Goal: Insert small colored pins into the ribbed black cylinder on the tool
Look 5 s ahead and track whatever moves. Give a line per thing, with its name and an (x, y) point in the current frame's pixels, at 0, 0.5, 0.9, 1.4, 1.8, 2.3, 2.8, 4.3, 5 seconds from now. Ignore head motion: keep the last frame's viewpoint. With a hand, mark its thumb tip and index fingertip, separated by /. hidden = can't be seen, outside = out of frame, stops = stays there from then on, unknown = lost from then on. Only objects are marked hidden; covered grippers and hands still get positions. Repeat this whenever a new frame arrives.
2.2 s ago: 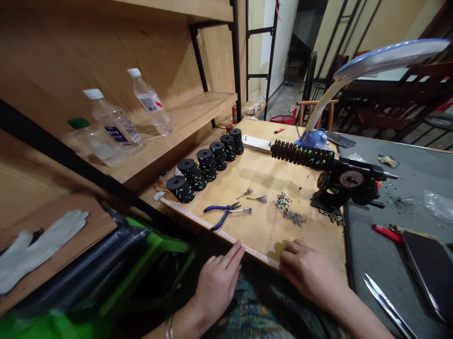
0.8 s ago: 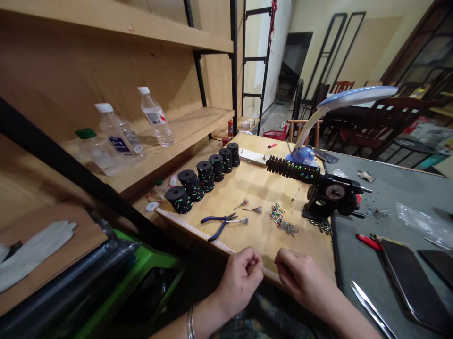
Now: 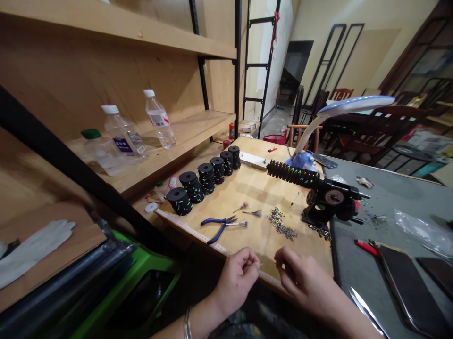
thin fishing line with small fittings: hidden hidden hidden (265, 261) (270, 261) (282, 271) (290, 259) (295, 255) (293, 260)
left hand: (261, 261)/(257, 269) (259, 257)/(254, 265) (262, 256)/(257, 265) (262, 257)/(259, 265) (257, 259)/(258, 268) (287, 264)/(290, 262) (291, 263)/(288, 265) (298, 257)/(294, 255) (301, 251)/(296, 255)
right hand: (282, 267)/(275, 268) (284, 254)/(280, 261) (279, 255)/(275, 258) (276, 255)/(273, 258) (286, 253)/(286, 264) (292, 246)/(288, 253) (295, 251)/(299, 263) (299, 244)/(302, 255) (299, 243)/(300, 254)

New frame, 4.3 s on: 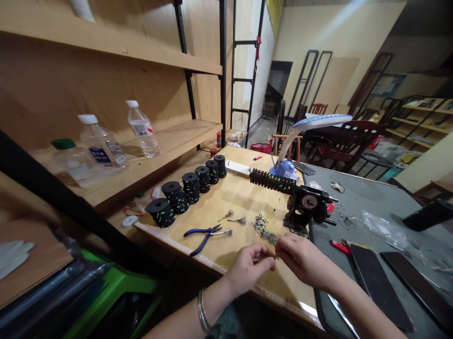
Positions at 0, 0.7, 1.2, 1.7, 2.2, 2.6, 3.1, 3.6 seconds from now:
left hand: (277, 261)/(274, 259) (279, 254)/(275, 259) (274, 257)/(271, 264) (277, 255)/(276, 260) (275, 257)/(274, 262) (272, 260)/(271, 268) (275, 263)/(271, 270) (285, 231)/(283, 230)
right hand: (278, 248)/(281, 258) (278, 247)/(279, 258) (277, 247)/(280, 259) (278, 248)/(282, 259) (279, 251)/(278, 258) (281, 253)/(272, 251) unknown

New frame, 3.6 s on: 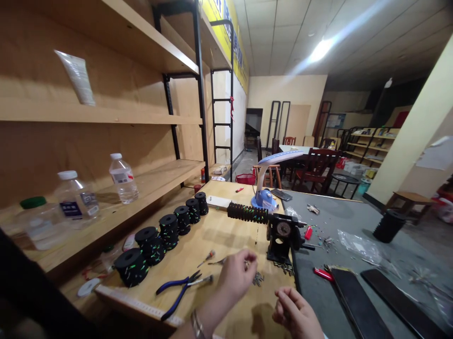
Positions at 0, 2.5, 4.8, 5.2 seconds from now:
wire bundle with orange beads: (209, 256) (209, 256) (205, 239) outside
left hand: (261, 263)/(260, 264) outside (201, 246)/(207, 244) outside
right hand: (279, 288)/(277, 295) (299, 314)/(298, 323) unknown

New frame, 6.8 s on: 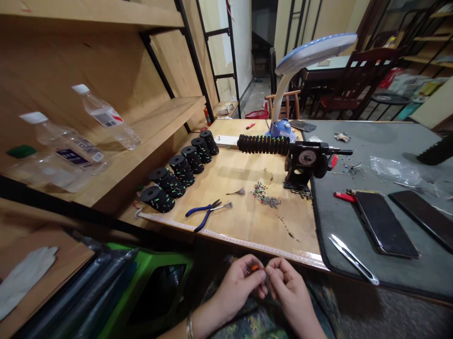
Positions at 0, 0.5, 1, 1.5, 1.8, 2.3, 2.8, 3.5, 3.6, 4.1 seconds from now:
wire bundle with orange beads: (254, 267) (251, 262) (253, 264) (252, 263) (251, 263) (255, 270) (252, 275) (246, 260) (245, 252) (233, 242)
left hand: (269, 269)/(263, 273) (265, 263)/(260, 268) (267, 265)/(261, 269) (265, 264)/(260, 268) (265, 265)/(260, 269) (267, 271)/(264, 276) (264, 279)/(263, 280) (258, 263)/(258, 265) (255, 254)/(256, 259) (245, 246)/(246, 248)
right hand: (267, 265)/(268, 274) (266, 272)/(265, 255) (266, 271)/(263, 254) (266, 272)/(262, 257) (266, 272)/(261, 256) (268, 263)/(266, 273) (271, 262)/(272, 275) (266, 273)/(268, 285) (268, 274)/(272, 287) (278, 269)/(279, 280)

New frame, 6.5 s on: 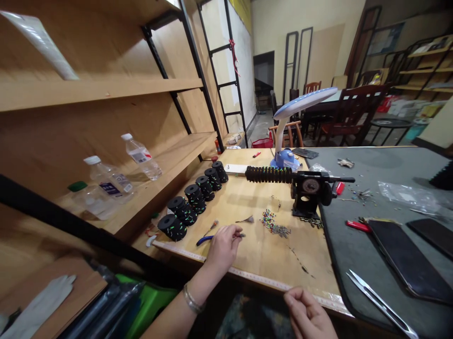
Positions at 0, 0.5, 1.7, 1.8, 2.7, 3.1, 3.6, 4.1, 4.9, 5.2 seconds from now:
wire bundle with gray beads and white stem: (239, 235) (260, 297) (268, 304) (268, 304) (263, 302) (263, 302) (267, 306) (267, 309) (270, 314) (267, 310)
left hand: (237, 237)/(242, 233) (273, 299)/(264, 307) (281, 308)/(274, 309) (281, 308)/(274, 312) (271, 306)/(268, 310) (274, 306)/(268, 310) (272, 312)/(272, 319) (276, 322)/(273, 318) (278, 326)/(274, 322) (276, 322)/(273, 319)
right hand: (287, 292)/(286, 303) (275, 302)/(276, 315) (277, 298)/(279, 313) (276, 299)/(279, 313) (268, 317)/(278, 335) (267, 315)/(279, 334) (272, 308)/(274, 314) (282, 297)/(284, 313) stops

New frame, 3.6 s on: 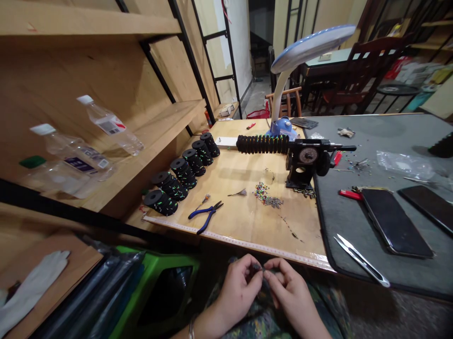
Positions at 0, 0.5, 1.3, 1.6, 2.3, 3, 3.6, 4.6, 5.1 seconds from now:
wire bundle with gray beads and white stem: (258, 268) (258, 271) (260, 275) (258, 271) (256, 266) (240, 245) (254, 259) (240, 218) (238, 214)
left hand: (263, 272)/(262, 277) (267, 279)/(264, 276) (268, 283)/(264, 279) (266, 280)/(263, 277) (267, 271)/(266, 271) (246, 242)/(246, 246) (273, 261)/(268, 264) (240, 216)/(244, 219) (290, 221)/(292, 223)
right hand: (263, 269)/(264, 272) (272, 260)/(274, 271) (274, 258)/(275, 269) (274, 259)/(275, 270) (271, 260)/(271, 271) (277, 273)/(284, 285) (277, 270)/(279, 281) (288, 251)/(287, 261) (300, 251)/(296, 259)

